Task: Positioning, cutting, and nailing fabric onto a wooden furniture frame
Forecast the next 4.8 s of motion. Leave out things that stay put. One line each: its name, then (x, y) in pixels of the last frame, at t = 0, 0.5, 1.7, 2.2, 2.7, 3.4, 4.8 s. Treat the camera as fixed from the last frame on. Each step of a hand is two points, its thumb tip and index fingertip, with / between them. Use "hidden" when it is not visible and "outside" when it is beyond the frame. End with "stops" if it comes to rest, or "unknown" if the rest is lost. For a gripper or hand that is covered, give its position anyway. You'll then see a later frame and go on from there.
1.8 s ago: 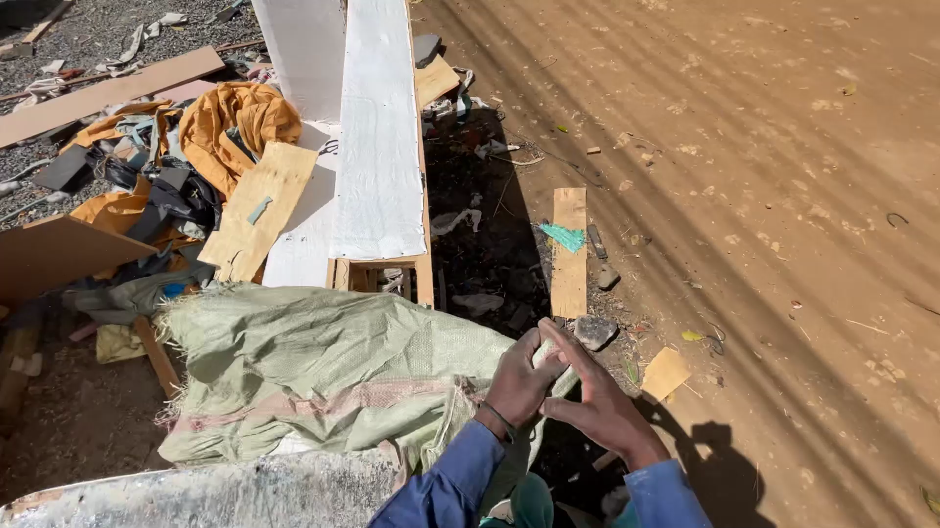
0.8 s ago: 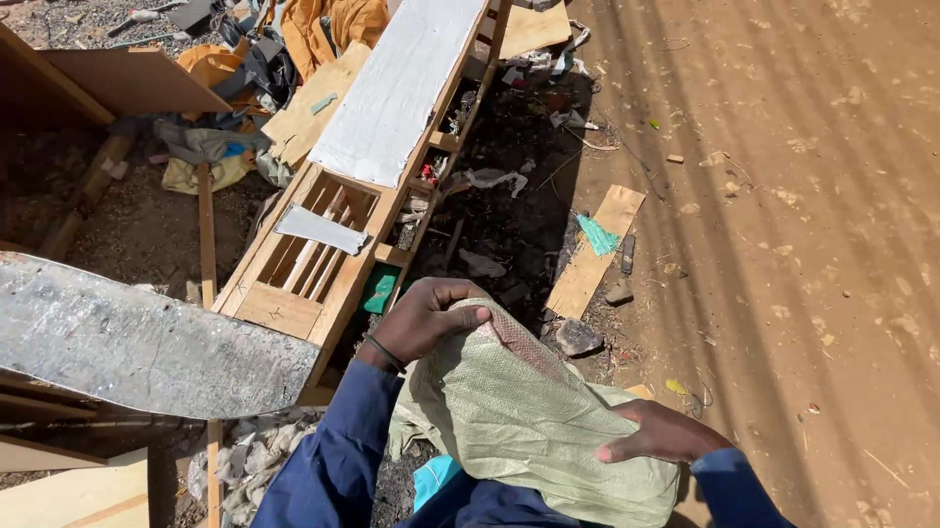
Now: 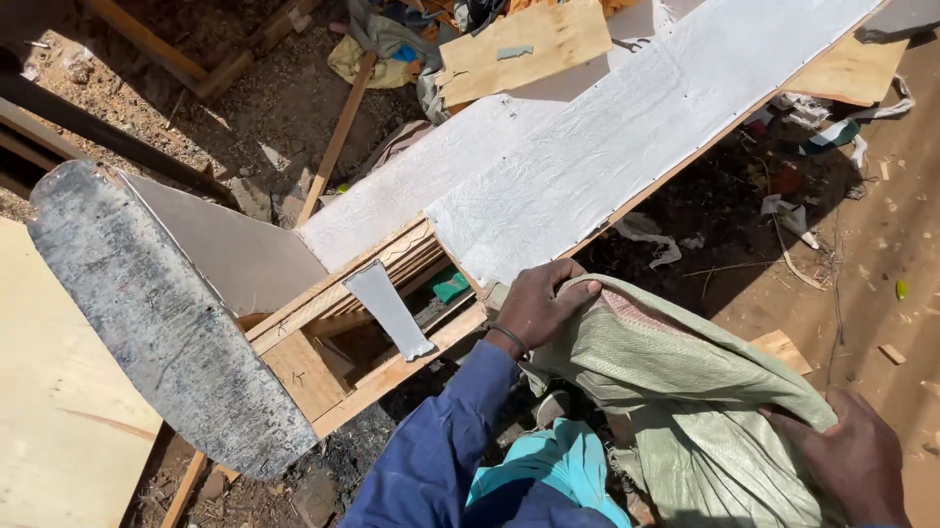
green woven sack: (683, 396) (657, 359) (660, 66) (574, 142) outside (570, 62) (680, 2)
left hand: (595, 283)/(587, 290) (566, 315)/(556, 327) (576, 100)/(522, 84) (544, 243)/(531, 236) unknown
right hand: (767, 409)/(802, 421) (747, 386)/(732, 352) outside (631, 127)/(589, 125) outside (701, 39)/(682, 25) (762, 41)/(742, 22)

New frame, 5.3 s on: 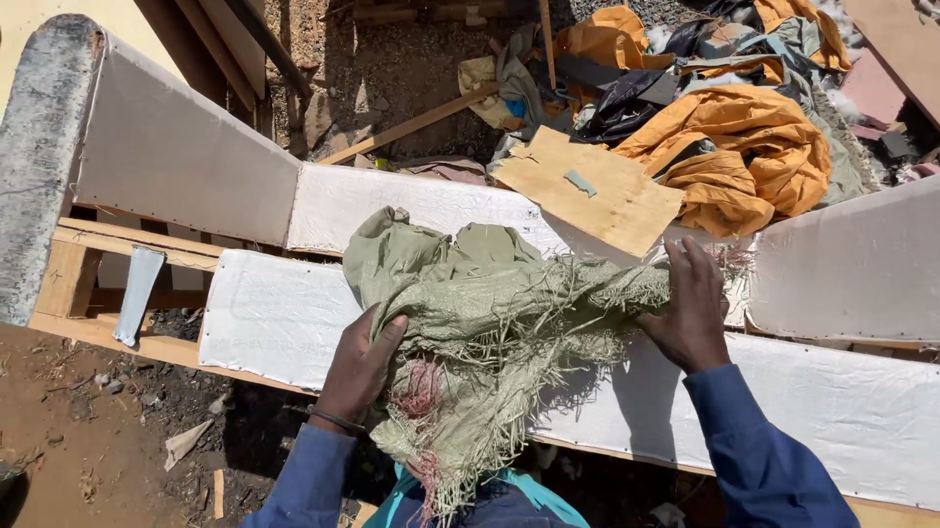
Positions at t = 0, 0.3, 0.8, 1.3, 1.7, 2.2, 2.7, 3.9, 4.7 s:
green woven sack: (485, 315) (504, 283) (484, 262) (437, 267) (473, 262) (532, 267) (410, 296) (491, 282) (568, 348)
left hand: (400, 314)/(394, 297) (348, 295)/(347, 246) (257, 271)/(272, 249) (477, 350)/(466, 337) (614, 341)/(572, 321) (660, 323)/(634, 319) (351, 314)/(386, 287) (414, 333)/(318, 301) (477, 377)/(490, 357)
right hand: (642, 316)/(667, 250) (710, 234)/(700, 205) (666, 359)/(649, 319) (588, 381)/(575, 331) (631, 328)/(619, 304) (655, 297)/(638, 280) (603, 346)/(631, 261) (612, 382)/(604, 378) (753, 352)/(751, 370)

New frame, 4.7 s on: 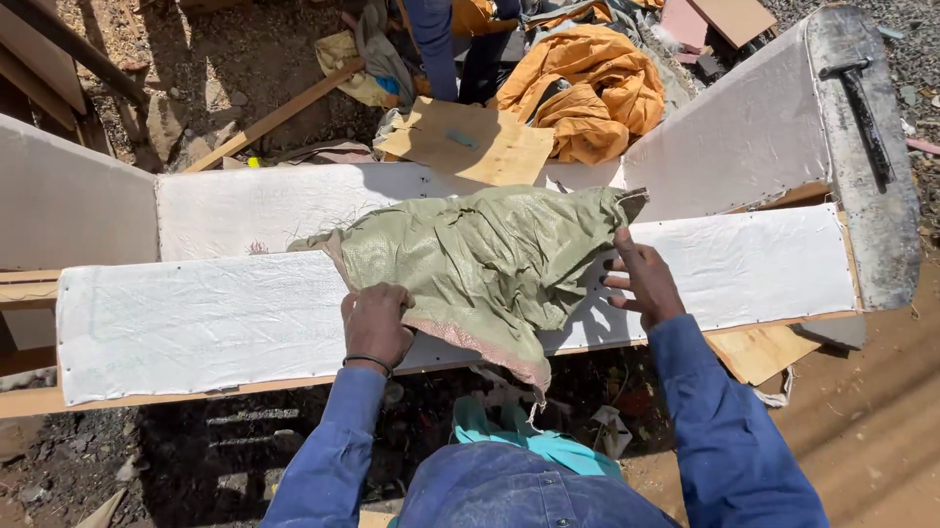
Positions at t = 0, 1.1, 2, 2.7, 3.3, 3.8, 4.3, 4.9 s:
green woven sack: (477, 271) (508, 245) (556, 161) (540, 182) (526, 181) (528, 169) (594, 119) (604, 204)
blue-handled scissors: hidden hidden hidden hidden hidden hidden (726, 47) (790, 233)
left hand: (401, 326)/(408, 302) (434, 315)/(432, 312) (553, 203)/(549, 212) (552, 207)/(547, 215) (551, 182)/(544, 197) (558, 162)/(554, 168) (631, 144)/(642, 129) (637, 316)/(673, 291)
right hand: (623, 223)/(630, 247) (641, 208)/(661, 210) (615, 175)/(620, 182) (594, 235)/(592, 236) (572, 259)/(569, 255) (603, 252)/(601, 244) (685, 95)/(713, 116) (704, 281)/(715, 309)

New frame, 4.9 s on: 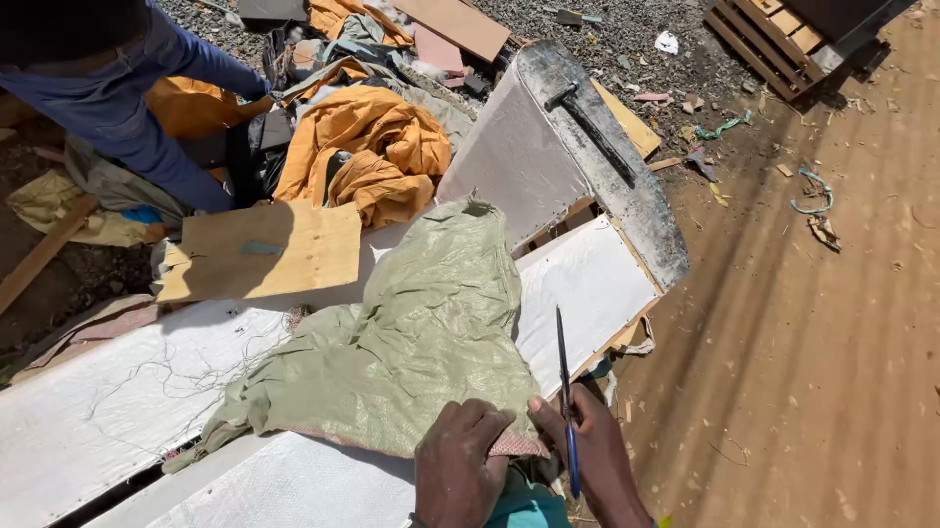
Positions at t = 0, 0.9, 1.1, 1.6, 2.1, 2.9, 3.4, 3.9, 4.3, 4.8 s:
green woven sack: (404, 352) (413, 363) (421, 365) (436, 357) (425, 361) (433, 360) (438, 358) (437, 363) (436, 360) (433, 376)
blue-handled scissors: (567, 403) (543, 472) (559, 483) outside outside outside (539, 520) (534, 504) (531, 491) (547, 454)
left hand: (489, 457)/(510, 416) (506, 448)/(501, 444) (496, 451)/(487, 438) (520, 446)/(530, 430) (505, 444)/(527, 451) (503, 451)/(488, 501) (494, 466)/(490, 508) (484, 487)/(484, 519) (475, 500)/(474, 519) (483, 513)/(472, 519)
right hand: (531, 399)/(552, 423) (526, 470)/(546, 473) (540, 490)/(558, 499) outside (539, 520)/outside (540, 515)/outside (541, 480)/outside (528, 461)/(526, 514) (521, 469)/(528, 519) (513, 466)/(535, 461)

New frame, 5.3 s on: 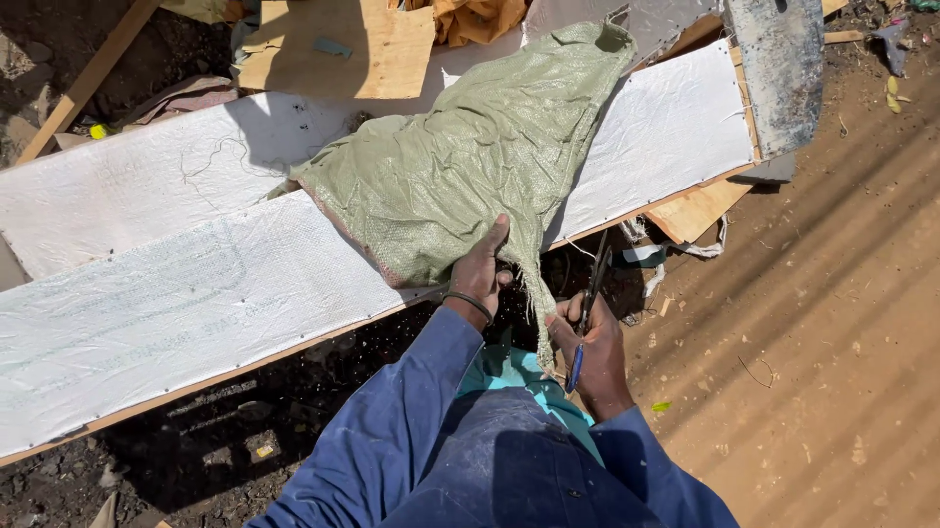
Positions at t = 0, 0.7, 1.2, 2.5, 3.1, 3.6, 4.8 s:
green woven sack: (463, 161) (474, 166) (485, 170) (491, 184) (497, 190) (489, 192) (478, 193)
blue-handled scissors: (589, 308) (542, 350) (546, 324) (564, 296) (574, 281) (555, 315) (636, 328)
left hand: (510, 218)/(502, 234) (515, 218)/(511, 239) (522, 236)/(527, 270) (507, 295)/(488, 303) (487, 338)/(481, 299) (476, 342)/(474, 299) (574, 204)/(562, 214)
right hand: (546, 314)/(569, 319) (545, 334)/(527, 383) (551, 299)/(537, 349) (581, 261)/(548, 303) (600, 252)/(554, 289) (580, 278)/(537, 319) (591, 329)/(615, 338)

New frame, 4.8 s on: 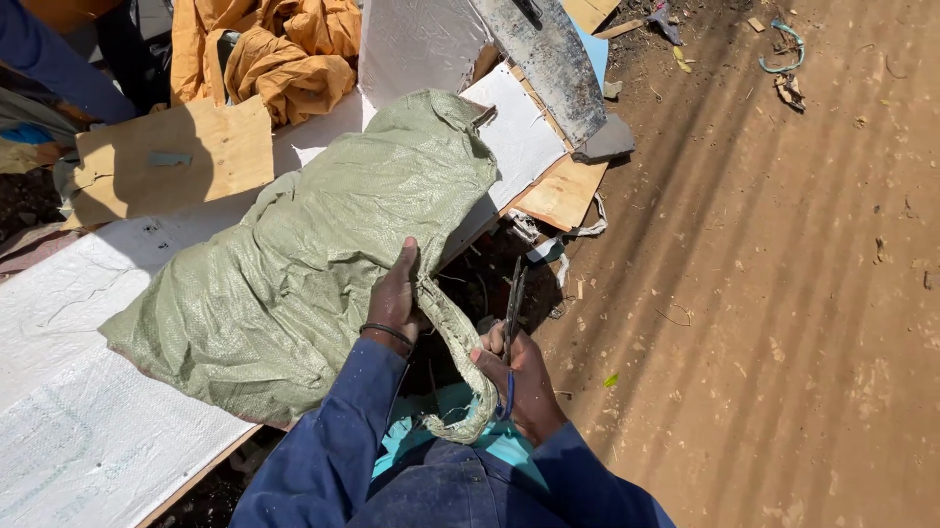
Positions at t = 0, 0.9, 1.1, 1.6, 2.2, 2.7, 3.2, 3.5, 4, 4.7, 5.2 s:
green woven sack: (323, 264) (348, 253) (351, 248) (350, 253) (349, 251) (350, 254) (361, 254) (355, 255) (358, 260) (375, 248) (409, 230)
blue-handled scissors: (511, 334) (514, 336) (533, 354) (459, 364) (454, 361) (460, 338) (464, 336) (469, 347) (540, 265) (604, 188) (630, 185)
left hand: (417, 243)/(421, 253) (438, 275)/(445, 266) (438, 273)/(443, 262) (440, 268)/(452, 286) (440, 266)/(456, 285) (445, 292)/(445, 290) (430, 278)/(437, 295) (433, 267)/(444, 296) (454, 292)/(476, 323) (441, 277)/(414, 311) (466, 280)/(466, 275)
right hand: (472, 351)/(498, 350) (495, 338)/(510, 357) (522, 334)/(519, 382) (475, 328)/(446, 383) (461, 341)/(414, 338) (471, 318)/(435, 353) (491, 309)/(445, 356) (472, 321)/(457, 370) (498, 248)/(505, 267) (567, 198)/(599, 190) (593, 195)/(621, 199)

